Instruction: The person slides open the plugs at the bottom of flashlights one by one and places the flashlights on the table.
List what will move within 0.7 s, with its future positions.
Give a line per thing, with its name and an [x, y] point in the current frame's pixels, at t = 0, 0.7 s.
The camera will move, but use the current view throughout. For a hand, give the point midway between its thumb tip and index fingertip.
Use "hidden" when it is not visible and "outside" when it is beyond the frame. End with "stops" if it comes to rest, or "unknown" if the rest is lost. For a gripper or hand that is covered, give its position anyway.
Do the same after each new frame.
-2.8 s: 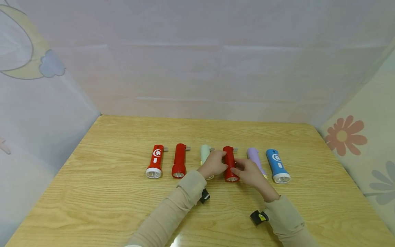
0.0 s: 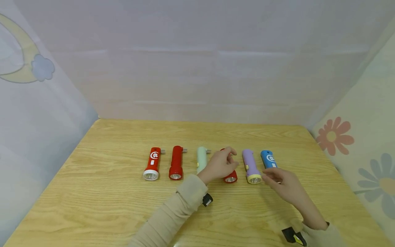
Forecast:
left hand: [243, 161] [250, 153]

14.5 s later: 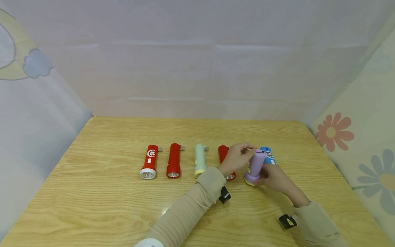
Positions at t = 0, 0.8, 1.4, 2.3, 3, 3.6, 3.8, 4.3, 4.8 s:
purple flashlight with yellow rim: [255, 167] [255, 169] [254, 167] [251, 163] [249, 161] [246, 163] stops
left hand: [262, 151] [262, 152] [260, 149] [254, 152] [250, 153] [249, 158] [249, 160] [250, 160] [249, 156]

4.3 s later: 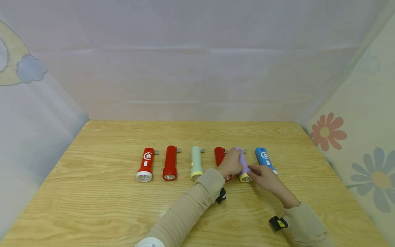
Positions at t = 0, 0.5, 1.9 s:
left hand: [246, 161] [245, 156] [265, 150]
right hand: [253, 170] [254, 172] [279, 170]

